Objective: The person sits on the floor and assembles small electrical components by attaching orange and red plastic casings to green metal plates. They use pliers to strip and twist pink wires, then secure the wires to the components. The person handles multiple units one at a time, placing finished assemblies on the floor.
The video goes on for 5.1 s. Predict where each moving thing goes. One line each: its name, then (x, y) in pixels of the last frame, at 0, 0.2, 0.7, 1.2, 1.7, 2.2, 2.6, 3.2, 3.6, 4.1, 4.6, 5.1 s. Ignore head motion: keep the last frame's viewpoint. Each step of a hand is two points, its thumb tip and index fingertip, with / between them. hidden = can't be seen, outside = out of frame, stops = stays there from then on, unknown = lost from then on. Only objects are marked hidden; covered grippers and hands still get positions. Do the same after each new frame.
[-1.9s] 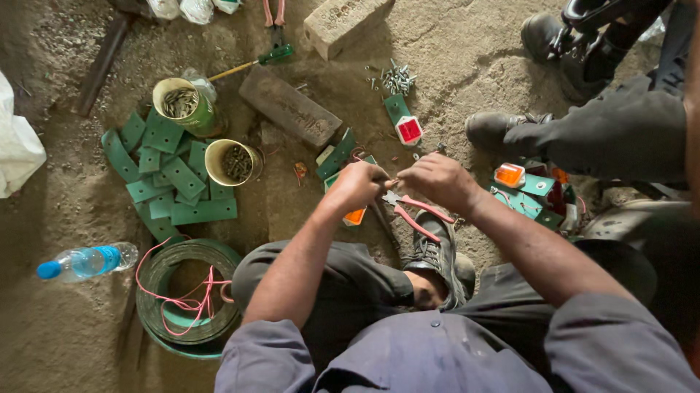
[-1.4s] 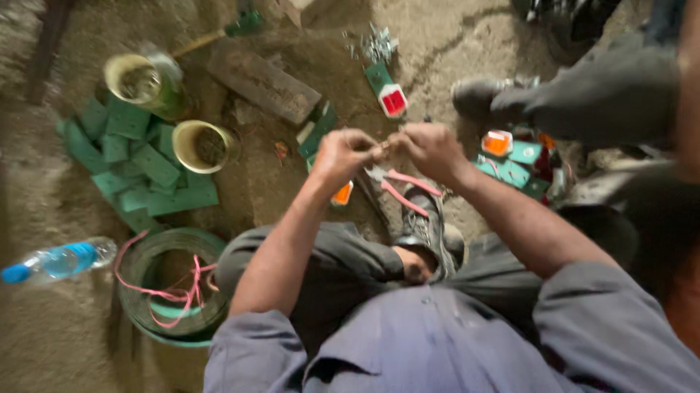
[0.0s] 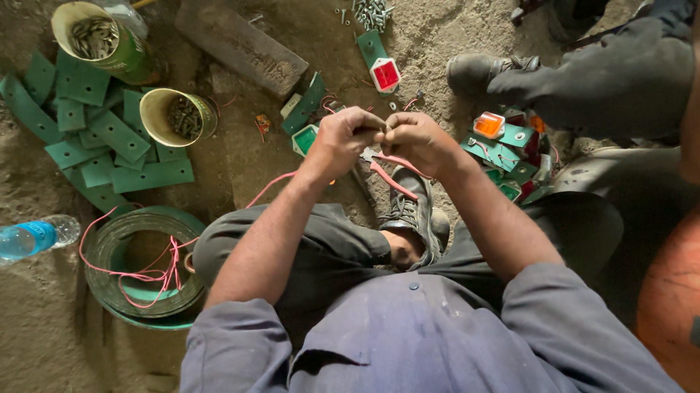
pliers with pink handles: (382, 166) (382, 166) (382, 166) (382, 166) (382, 166) (382, 166) (382, 166) (382, 166) (382, 166) (383, 154) (370, 148) (372, 138)
long pink wire: (273, 181) (278, 191) (177, 255) (273, 172) (283, 180) (269, 173) (326, 193) (266, 189) (259, 199) (178, 257) stops
left hand: (381, 136)/(383, 126) (384, 129)/(384, 124) (369, 125)/(372, 129) (381, 137)/(379, 131) (384, 131)/(383, 124) (383, 137)/(382, 133) (379, 130)/(382, 134) (352, 127)/(345, 125) (346, 120)/(341, 117) (340, 112)/(342, 107) (347, 119)/(347, 105) (350, 121)/(351, 104)
right hand: (391, 134)/(386, 131) (392, 131)/(388, 129) (381, 128)/(386, 123) (394, 135)/(387, 134) (393, 134)/(395, 128) (393, 139)/(392, 135) (394, 131)/(399, 129) (408, 110)/(413, 111) (390, 139)/(400, 125) (392, 171)/(397, 167) (383, 187)/(367, 165) (381, 177)/(368, 155)

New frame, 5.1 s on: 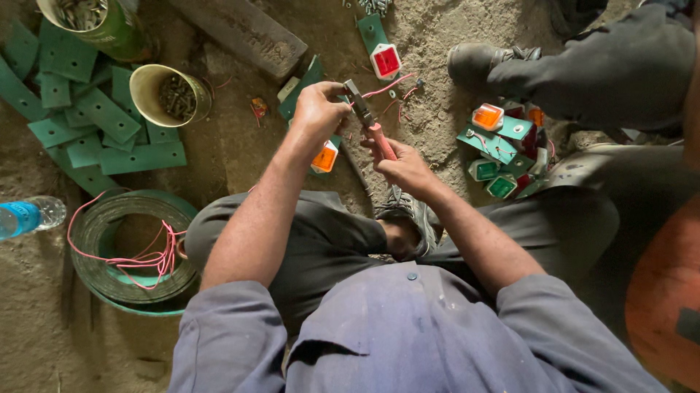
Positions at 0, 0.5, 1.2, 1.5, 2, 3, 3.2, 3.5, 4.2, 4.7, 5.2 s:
pliers with pink handles: (371, 123) (379, 124) (375, 136) (376, 165) (396, 124) (393, 122) (390, 117) (392, 112) (397, 134) (372, 122) (387, 107)
long pink wire: (170, 245) (169, 251) (173, 247) (171, 246) (168, 247) (270, 178) (264, 184) (170, 248) (164, 250) (166, 250) (170, 225)
short pink wire piece: hidden hidden (343, 109) (337, 81) (355, 102) (314, 94) (319, 96) (324, 99) (335, 103) (332, 93) (329, 83)
left hand: (348, 107)/(349, 90) (348, 108)/(350, 90) (349, 110)/(369, 97) (335, 88)/(339, 79) (351, 105)/(357, 104) (354, 104)/(358, 96) (350, 102)/(354, 95) (351, 103)/(354, 112) (338, 81)/(338, 90) (330, 62)/(356, 71) (363, 102)/(358, 90)
right hand: (377, 166)/(365, 143) (381, 161)/(377, 145) (357, 180)/(352, 184) (363, 206)/(357, 191) (397, 168)/(382, 138) (403, 157)/(388, 131) (397, 148)/(389, 133) (392, 140)/(383, 122) (391, 168)/(382, 160) (349, 153)/(342, 146) (351, 136)/(344, 133)

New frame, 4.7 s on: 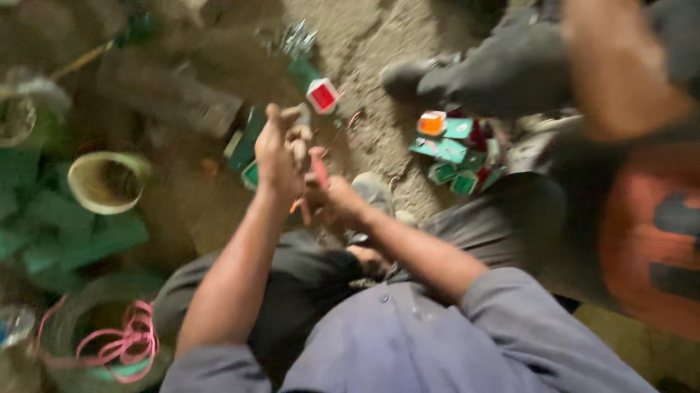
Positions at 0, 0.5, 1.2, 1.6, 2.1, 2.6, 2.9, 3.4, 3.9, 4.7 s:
pliers with pink handles: (310, 162) (318, 143) (332, 153) (331, 151) (326, 151) (324, 152) (324, 151) (311, 152) stops
long pink wire: (137, 333) (135, 307) (208, 239) (211, 241) (209, 235) (211, 235) (198, 246) (217, 228) (210, 230) (191, 248)
left hand: (265, 112)/(294, 113) (305, 141)/(299, 130) (295, 140)/(291, 136) (300, 137)/(297, 133) (295, 142)/(295, 137) (293, 144)/(295, 138) (304, 147)/(308, 146) (306, 134)/(293, 137) (305, 127)/(293, 132) (287, 140)/(291, 143)
right hand: (306, 189)/(300, 184) (305, 173)/(299, 171) (348, 189)/(341, 164) (344, 193)/(336, 184) (354, 185)/(336, 167) (351, 181)/(331, 167) (348, 173)/(336, 166) (324, 193)/(314, 183) (329, 190)/(310, 173) (343, 175)/(326, 163)

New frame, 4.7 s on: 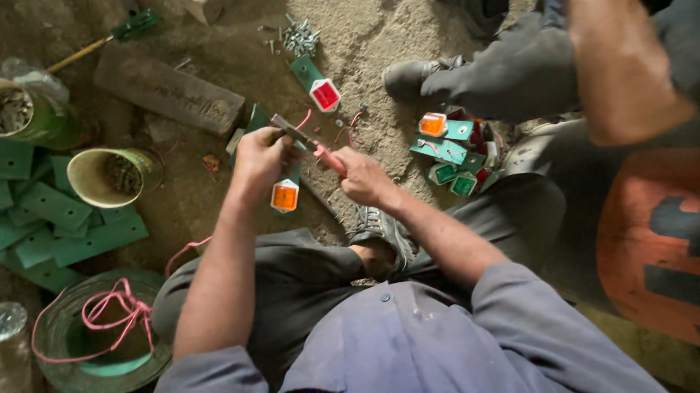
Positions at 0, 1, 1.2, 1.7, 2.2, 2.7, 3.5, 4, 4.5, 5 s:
pliers with pink handles: (314, 148) (310, 141) (324, 136) (320, 143) (337, 187) stops
long pink wire: (192, 246) (206, 217) (212, 236) (218, 221) (206, 238) (270, 229) (232, 207) (282, 225) (167, 275) (220, 211)
left hand: (290, 139)/(295, 141) (307, 122)/(294, 139) (295, 128)/(294, 136) (314, 130)/(298, 138) (293, 130)/(292, 123) (309, 150)/(311, 157) (304, 150)/(300, 151) (312, 170)/(317, 170) (312, 163)/(311, 159) (312, 152)/(312, 149)
right hand: (346, 174)/(329, 162) (322, 190)/(300, 168) (338, 175)/(317, 153) (336, 189)/(318, 173) (356, 207)/(360, 189) (326, 161)/(306, 141) (325, 155)/(321, 141) (328, 159)/(337, 152) (332, 153)/(334, 133) (336, 139)/(342, 155)

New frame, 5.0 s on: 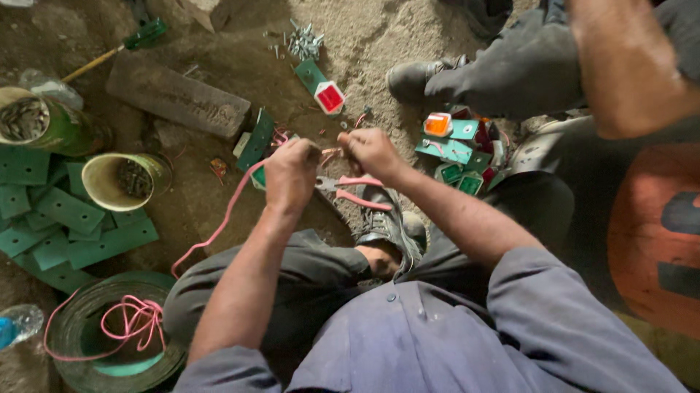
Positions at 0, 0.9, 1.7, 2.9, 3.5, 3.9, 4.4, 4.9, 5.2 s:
long pink wire: (227, 214) (221, 250) (236, 247) (228, 232) (232, 239) (225, 242) (212, 249) (217, 234) (217, 238)
left hand: (317, 155)/(317, 152) (343, 163)/(335, 136) (336, 145)/(338, 146) (335, 154)/(335, 148) (332, 153)/(330, 152) (331, 156)/(329, 150) (319, 157)/(324, 158) (306, 154)/(301, 154) (303, 147)/(299, 146)
right hand: (341, 141)/(347, 157) (345, 147)/(338, 147) (347, 147)/(343, 149) (345, 153)/(341, 153) (341, 155)/(341, 149) (341, 149)/(338, 152) (355, 122)/(356, 122) (362, 128)/(366, 122) (345, 198)/(355, 181)

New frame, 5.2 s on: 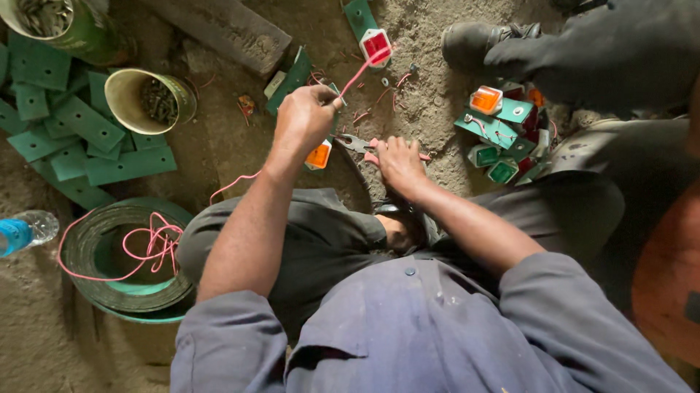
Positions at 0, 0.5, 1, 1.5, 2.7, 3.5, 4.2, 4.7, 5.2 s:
pliers with pink handles: (372, 152) (380, 153) (365, 131) (367, 128) (378, 134) (402, 110) (379, 108) (375, 103) (368, 122)
long pink wire: (236, 180) (237, 180) (240, 181) (237, 184) (164, 254) (236, 192) (164, 252) (240, 187) (161, 252)
short pink wire piece: hidden hidden hidden hidden (346, 89) (358, 84) (314, 83) (316, 79) hidden
left hand: (339, 99)/(335, 97) (334, 100)/(332, 98) (340, 111)/(339, 109) (345, 115)/(341, 110) (352, 110)/(368, 73) (357, 95)/(355, 95) (352, 98)/(361, 90) (349, 96)/(356, 93) (340, 83)/(343, 86)
right hand: (369, 161)/(383, 146) (390, 181)/(374, 165) (378, 170)/(365, 147) (378, 163)/(368, 143) (388, 172)/(374, 153) (400, 162)/(390, 131) (397, 133)/(391, 118) (393, 131)/(383, 121) (381, 156)/(373, 148)

